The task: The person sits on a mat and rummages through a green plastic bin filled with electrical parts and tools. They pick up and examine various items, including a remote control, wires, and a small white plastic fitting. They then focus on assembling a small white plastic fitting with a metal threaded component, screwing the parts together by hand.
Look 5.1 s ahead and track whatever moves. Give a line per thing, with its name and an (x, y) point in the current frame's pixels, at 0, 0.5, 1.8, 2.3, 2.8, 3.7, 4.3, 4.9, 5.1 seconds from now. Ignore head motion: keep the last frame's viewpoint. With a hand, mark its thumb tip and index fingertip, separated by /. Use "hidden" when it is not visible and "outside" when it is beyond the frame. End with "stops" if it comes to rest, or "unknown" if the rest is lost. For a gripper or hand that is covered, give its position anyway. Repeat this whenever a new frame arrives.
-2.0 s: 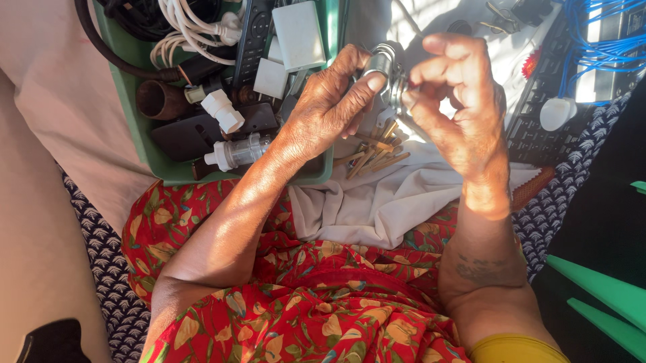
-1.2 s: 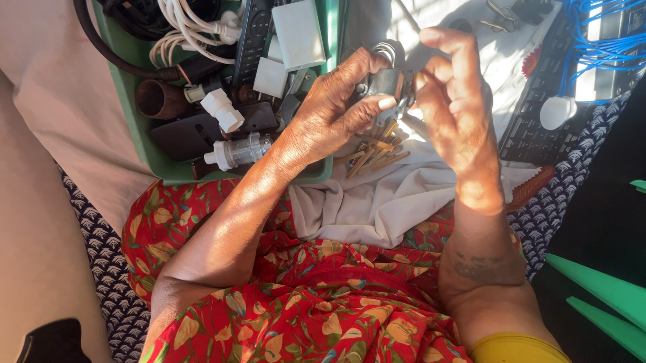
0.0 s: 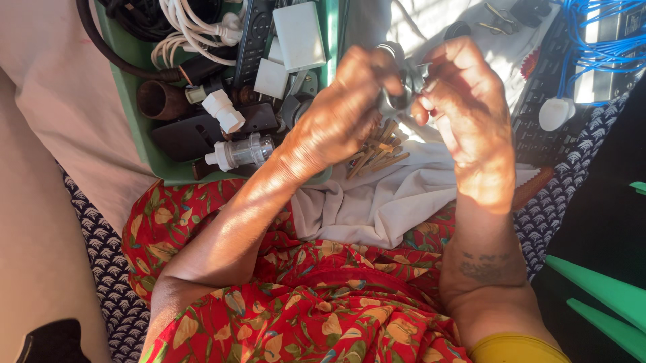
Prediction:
metal threaded fitting with flange: (398, 85) (387, 73) (387, 78) (385, 79) (388, 86) (340, 57) (236, 51) (137, 45) (137, 45)
left hand: (381, 112)/(394, 83) (384, 88)/(390, 62) (386, 97)/(389, 64) (384, 99)/(389, 69) (389, 107)/(393, 71) (331, 77)/(331, 24) (135, 59)/(153, 8) (338, 69)/(342, 50) (352, 82)/(353, 56)
right hand: (428, 79)/(429, 62) (414, 80)/(424, 73) (420, 82)/(413, 54) (409, 74)/(414, 59) (426, 59)/(407, 82) (391, 79)/(388, 59) (404, 71)/(400, 58) (434, 40)/(447, 5) (429, 15)/outside

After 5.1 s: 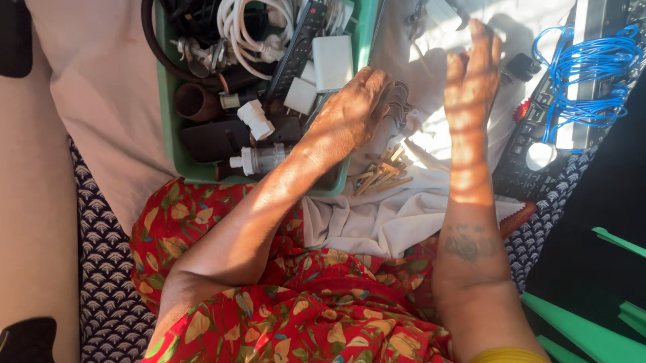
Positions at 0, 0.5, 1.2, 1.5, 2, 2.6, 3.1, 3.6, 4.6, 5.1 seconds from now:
flat white plastic switch block: (442, 13) (424, 71) (399, 100) (407, 99) (406, 101) (405, 102) (401, 84) (356, 76) (265, 59) (265, 59)
small metal spring clip: (503, 67) (503, 67) (503, 67) (503, 67) (503, 67) (503, 67) (503, 67) (503, 67) (440, 90) (407, 102)
left hand: (383, 106)/(388, 83) (401, 94)/(392, 70) (399, 113)/(403, 92) (406, 112)/(397, 90) (403, 112)/(398, 92) (402, 112)/(396, 92) (387, 101)/(393, 66) (259, 58)/(259, 31) (396, 117)/(403, 93) (403, 103)/(402, 82)
right hand: (450, 57)/(471, 27) (432, 62)/(439, 43) (413, 114)/(414, 91) (418, 110)/(418, 93) (419, 111)/(416, 92) (421, 111)/(418, 93) (421, 107)/(422, 89) (443, 88)/(440, 82) (483, 91)/(495, 67) (425, 99)/(417, 97)

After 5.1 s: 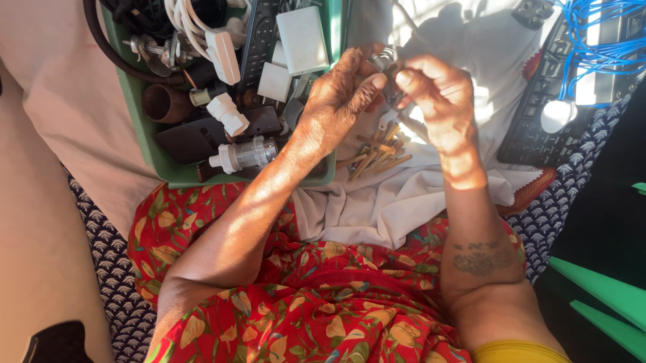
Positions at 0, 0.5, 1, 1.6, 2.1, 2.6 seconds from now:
left hand: (380, 83)/(378, 58) (372, 71)/(378, 66) (375, 77)/(371, 58) (390, 97)/(374, 75) (389, 103)/(374, 78) (383, 80)/(375, 75)
right hand: (404, 74)/(398, 73) (387, 93)/(384, 87) (391, 87)/(387, 65) (399, 80)/(397, 60) (409, 67)/(396, 58) (407, 77)/(403, 64)

